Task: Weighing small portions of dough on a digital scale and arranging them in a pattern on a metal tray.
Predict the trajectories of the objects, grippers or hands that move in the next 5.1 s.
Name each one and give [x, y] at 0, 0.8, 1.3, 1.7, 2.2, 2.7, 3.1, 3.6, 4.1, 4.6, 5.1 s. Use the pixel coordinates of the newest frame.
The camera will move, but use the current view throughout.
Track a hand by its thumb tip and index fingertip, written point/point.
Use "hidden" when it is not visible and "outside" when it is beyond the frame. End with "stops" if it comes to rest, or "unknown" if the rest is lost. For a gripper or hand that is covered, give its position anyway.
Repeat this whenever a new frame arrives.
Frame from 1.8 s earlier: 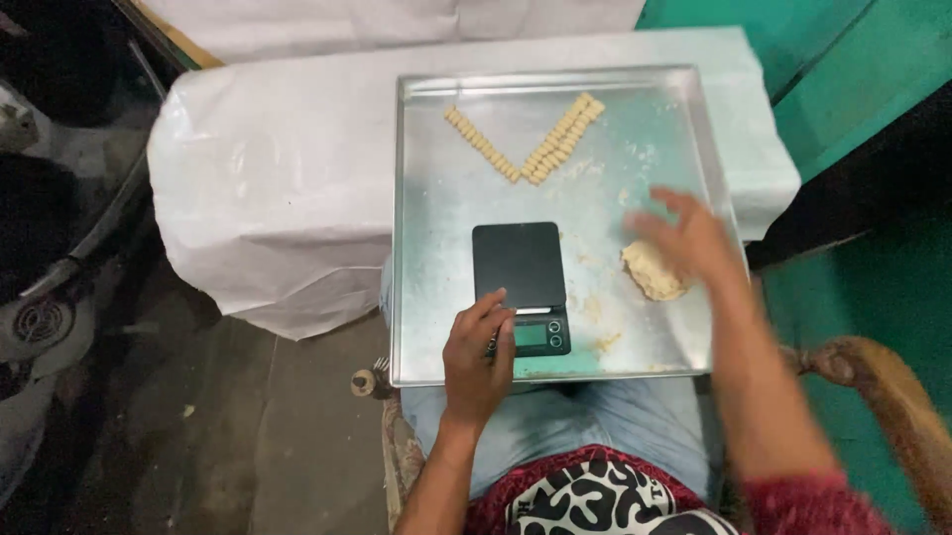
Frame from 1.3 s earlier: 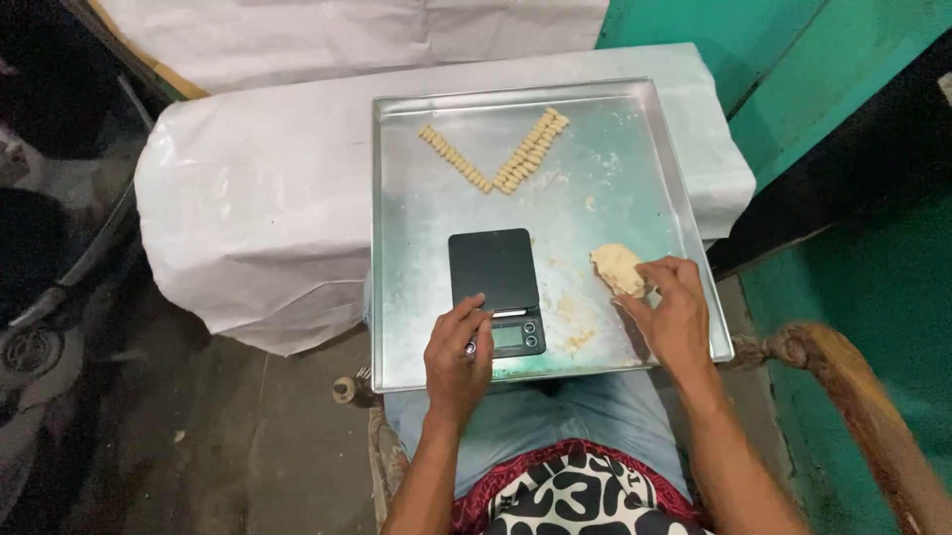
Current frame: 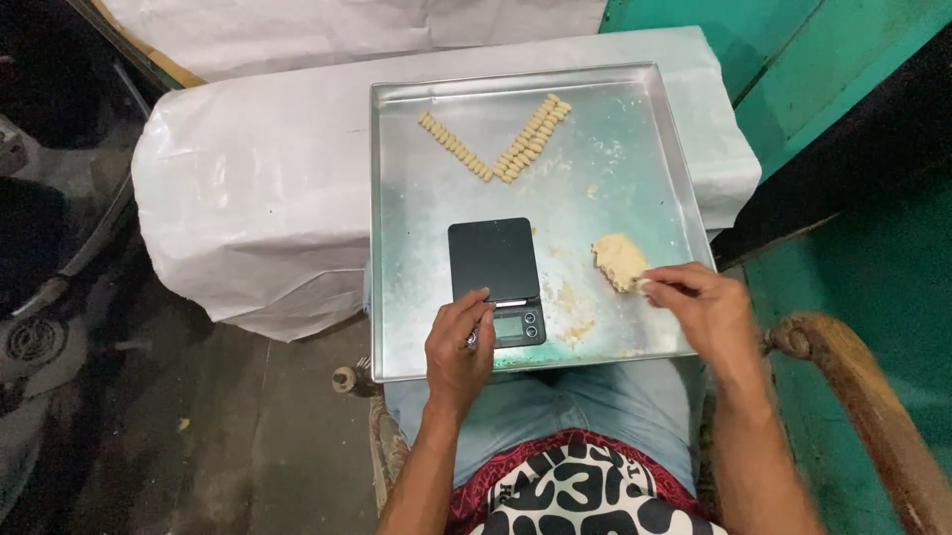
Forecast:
small dough piece: [644, 282] [500, 262] [531, 284] [529, 311] [528, 314] [528, 325] [529, 315] [530, 315] [531, 323] stops
left hand: [488, 312]/[492, 305] [482, 297]/[486, 286] [535, 291]/[528, 280] [526, 319]/[521, 299] [527, 321]/[522, 308] [524, 319]/[526, 319] [534, 319]/[532, 307] [527, 321]/[523, 308] [531, 321]/[538, 318] [535, 326]/[538, 311] [519, 327]/[513, 281]
right hand: [647, 291]/[644, 275] [557, 272]/[540, 258] [536, 305]/[537, 280] [531, 322]/[529, 305] [529, 322]/[528, 307] [531, 329]/[529, 311] [529, 322]/[527, 313] [531, 324]/[533, 307] [530, 332]/[533, 312] [521, 330]/[519, 315] [516, 334]/[513, 315]

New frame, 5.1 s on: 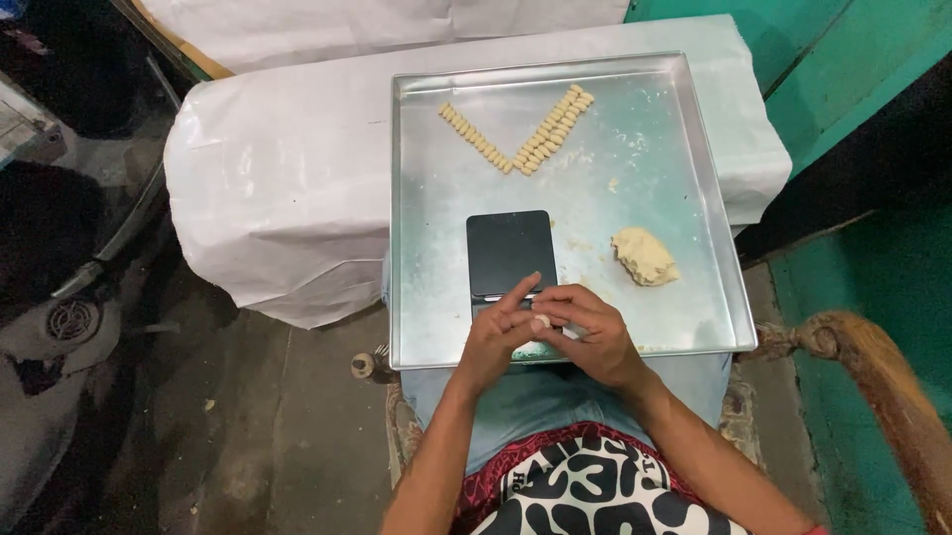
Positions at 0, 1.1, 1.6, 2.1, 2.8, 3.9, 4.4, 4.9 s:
small dough piece: [543, 320] hidden [574, 304] [584, 278] [587, 277] [540, 177] [530, 176] [532, 177]
left hand: [535, 320]/[530, 274] [548, 325]/[531, 273] [532, 306]/[530, 282] [521, 306]/[525, 286] [521, 308]/[527, 291] [525, 311]/[530, 294] stops
right hand: [532, 327]/[530, 307] [537, 326]/[534, 316] [562, 307]/[555, 294] [583, 285]/[575, 269] [587, 283]/[586, 262] [547, 183]/[549, 170] [537, 181]/[538, 172] [677, 249]/[684, 236]

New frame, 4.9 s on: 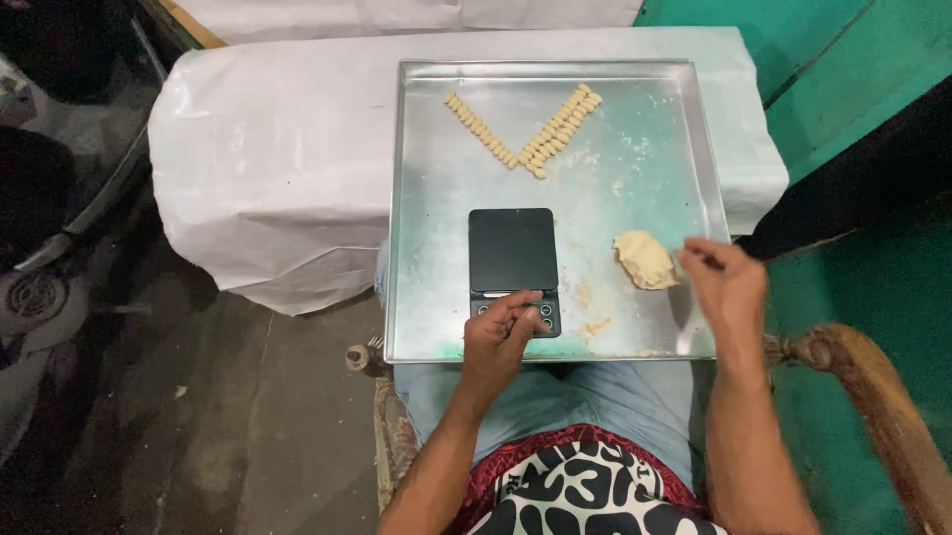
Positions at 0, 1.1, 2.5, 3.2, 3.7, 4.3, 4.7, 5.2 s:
small dough piece: hidden hidden [564, 311] [561, 318] [523, 259] stops
small dough piece: hidden hidden hidden [544, 314] [547, 307] [550, 299] [552, 293] hidden
left hand: [534, 310]/[541, 292] [538, 311]/[544, 296] [563, 325]/[561, 304] [551, 321]/[552, 307] [528, 301]/[525, 286] [532, 308]/[513, 267] [523, 301]/[520, 274] [535, 272]/[530, 245]
right hand: [679, 254]/[687, 241] [680, 288]/[672, 273] [569, 319]/[569, 301] [562, 330]/[563, 315] [529, 264]/[526, 254] [538, 314]/[529, 297] [552, 299]/[545, 288] [583, 278]/[578, 267]

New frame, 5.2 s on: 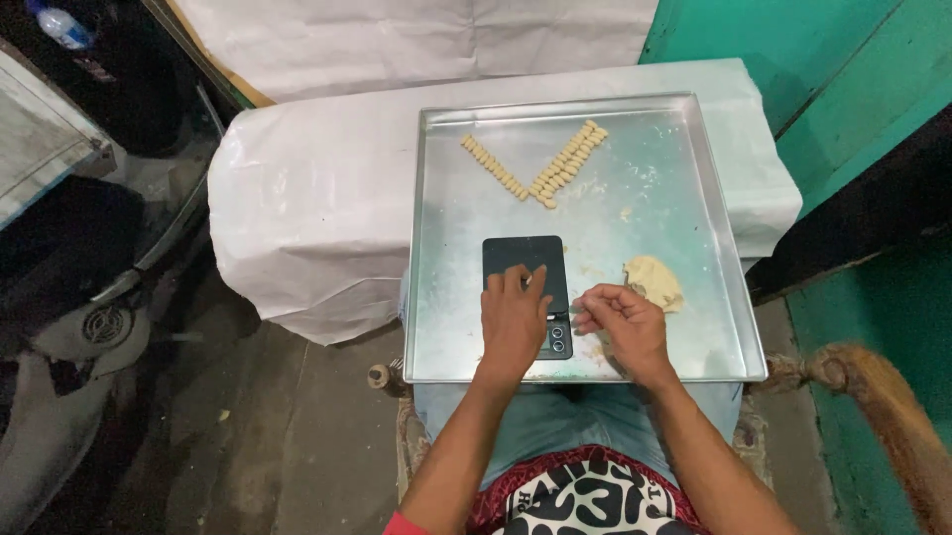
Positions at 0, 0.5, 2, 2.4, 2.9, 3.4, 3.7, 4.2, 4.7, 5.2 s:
small dough piece: [528, 279] [505, 283] hidden [489, 303] [490, 307] [493, 304] [495, 302] [501, 307] [493, 309] [492, 301]
left hand: [544, 295]/[538, 270] [508, 291]/[509, 277] [494, 306]/[491, 297] [495, 305]/[493, 284] [502, 308]/[499, 295] [504, 309]/[510, 307] [498, 304]/[510, 289] [510, 313]/[510, 294] [503, 310]/[503, 296] [498, 305]/[494, 290]
right hand: [589, 300]/[585, 291] [595, 294]/[585, 289] [616, 299]/[620, 283] [618, 295]/[615, 277] [613, 302]/[610, 290] [618, 296]/[613, 287] [607, 305]/[601, 295] [609, 305]/[603, 288] [589, 309]/[585, 294] [533, 295]/[534, 277]

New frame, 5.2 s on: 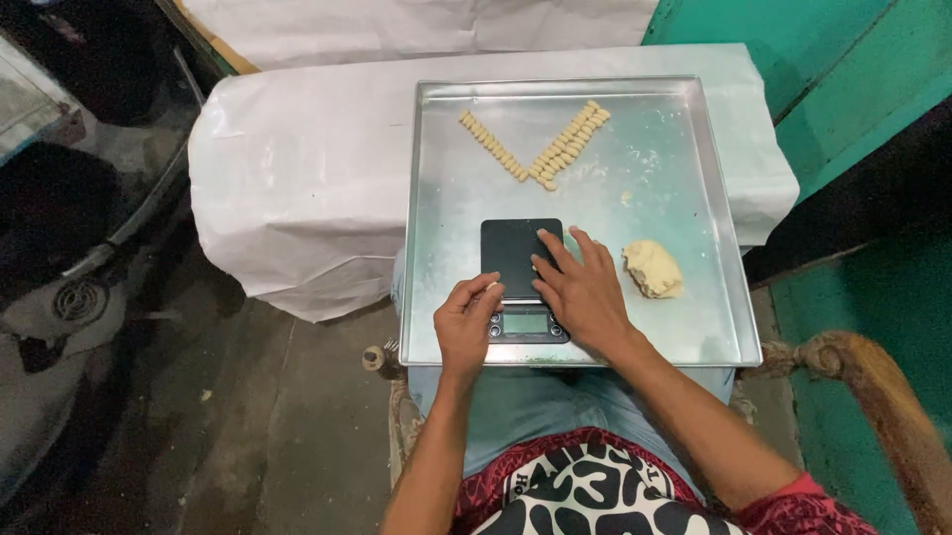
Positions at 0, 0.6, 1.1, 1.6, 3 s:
small dough piece: [492, 285] [495, 283] [495, 277] [497, 284] [552, 296]
small dough piece: hidden hidden [539, 262] [560, 182] [565, 178]
left hand: [499, 289]/[494, 273] [497, 289]/[496, 274] [492, 289]/[493, 272] [501, 293]/[496, 274] [547, 308]/[548, 297]
right hand: [534, 279]/[534, 262] [527, 310]/[531, 265] [542, 264]/[541, 260] [563, 182]/[564, 177] [553, 303]/[547, 285]

